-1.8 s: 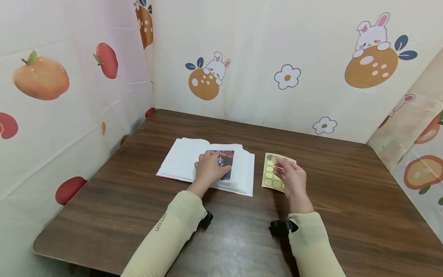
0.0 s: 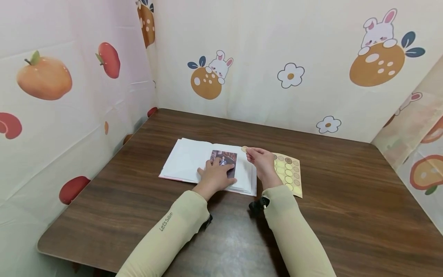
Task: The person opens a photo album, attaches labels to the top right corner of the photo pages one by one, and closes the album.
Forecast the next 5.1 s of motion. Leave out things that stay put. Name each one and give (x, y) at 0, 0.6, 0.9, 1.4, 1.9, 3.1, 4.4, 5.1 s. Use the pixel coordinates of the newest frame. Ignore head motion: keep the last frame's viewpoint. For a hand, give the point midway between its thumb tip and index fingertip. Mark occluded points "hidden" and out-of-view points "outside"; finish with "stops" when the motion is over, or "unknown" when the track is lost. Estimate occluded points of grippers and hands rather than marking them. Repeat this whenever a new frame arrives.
round tan sticker: (244, 148) (238, 150) (235, 153) stops
right hand: (247, 149) (240, 150) (238, 152) (236, 154) (238, 156) (235, 155) (244, 161) (244, 162)

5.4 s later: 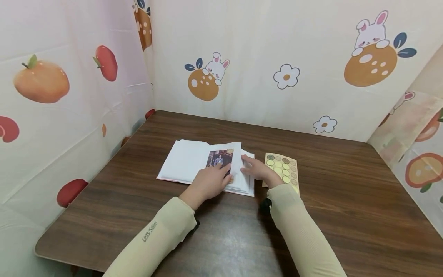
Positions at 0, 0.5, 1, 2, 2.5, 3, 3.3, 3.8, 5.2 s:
left hand: (232, 171) (222, 171) (210, 160) (179, 158) (169, 164) (160, 165) (159, 161) (188, 152) (227, 150)

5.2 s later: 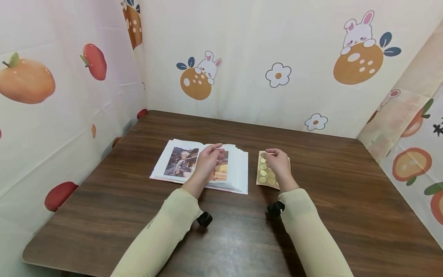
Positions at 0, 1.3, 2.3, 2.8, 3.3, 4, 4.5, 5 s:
yellow sticker sheet: (273, 169) (273, 169) (275, 171) (275, 170) (275, 168) (267, 171) (268, 153) (268, 144)
left hand: (221, 149) (248, 153) (262, 162) (262, 162) (267, 166) (256, 168) (261, 159) (259, 147)
right hand: (266, 154) (284, 156) (295, 160) (295, 162) (291, 163) (288, 164) (287, 163) (284, 156)

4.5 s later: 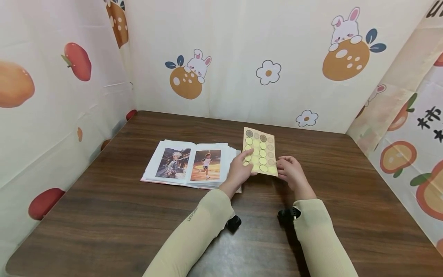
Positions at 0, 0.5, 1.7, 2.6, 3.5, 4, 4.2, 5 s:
yellow sticker sheet: (260, 152) (260, 142) (253, 139) (254, 142) (259, 144) (260, 146) (259, 148) (262, 162)
round tan sticker: hidden hidden hidden (272, 152) (275, 150) (279, 149) (283, 147) (276, 146)
left hand: (253, 158) (251, 146) (262, 151) (265, 152) (260, 156) (261, 157) (261, 159) (281, 179)
right hand: (279, 160) (276, 154) (268, 147) (272, 147) (278, 147) (286, 146) (287, 145) (280, 146)

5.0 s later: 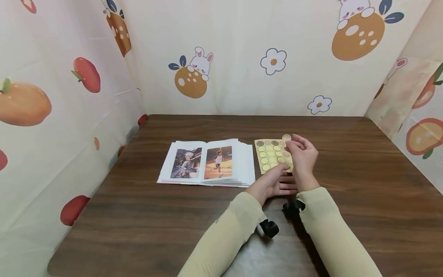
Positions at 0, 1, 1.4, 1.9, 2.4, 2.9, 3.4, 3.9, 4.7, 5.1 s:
round tan sticker: (287, 138) (285, 139) (284, 140) (282, 141) (280, 140) (274, 140) (266, 139) (262, 140) (256, 142) (253, 142)
left hand: (293, 171) (270, 147) (260, 143) (240, 138) (228, 139) (220, 140) (212, 140) (207, 141) (196, 140) (189, 141)
right hand: (290, 138) (290, 139) (289, 139) (288, 141) (286, 141) (280, 140) (272, 140) (267, 141) (261, 143) (258, 142)

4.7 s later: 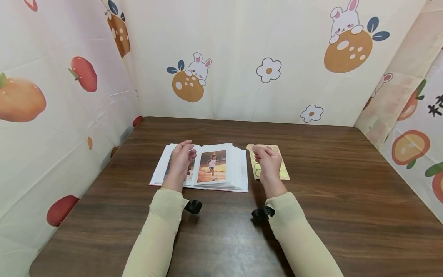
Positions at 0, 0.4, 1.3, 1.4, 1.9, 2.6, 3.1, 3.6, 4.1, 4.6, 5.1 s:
round tan sticker: (250, 146) (247, 146) (241, 146) (240, 146) (237, 146) (227, 145) (218, 145) (205, 149) (197, 149) (194, 153) (195, 154)
left hand: (191, 143) (185, 143) (177, 146) (176, 148) (179, 159) (184, 167) (188, 167) stops
right hand: (255, 147) (252, 146) (246, 146) (245, 147) (243, 147) (231, 147) (221, 147) (208, 149) (200, 151) (196, 154) (197, 158)

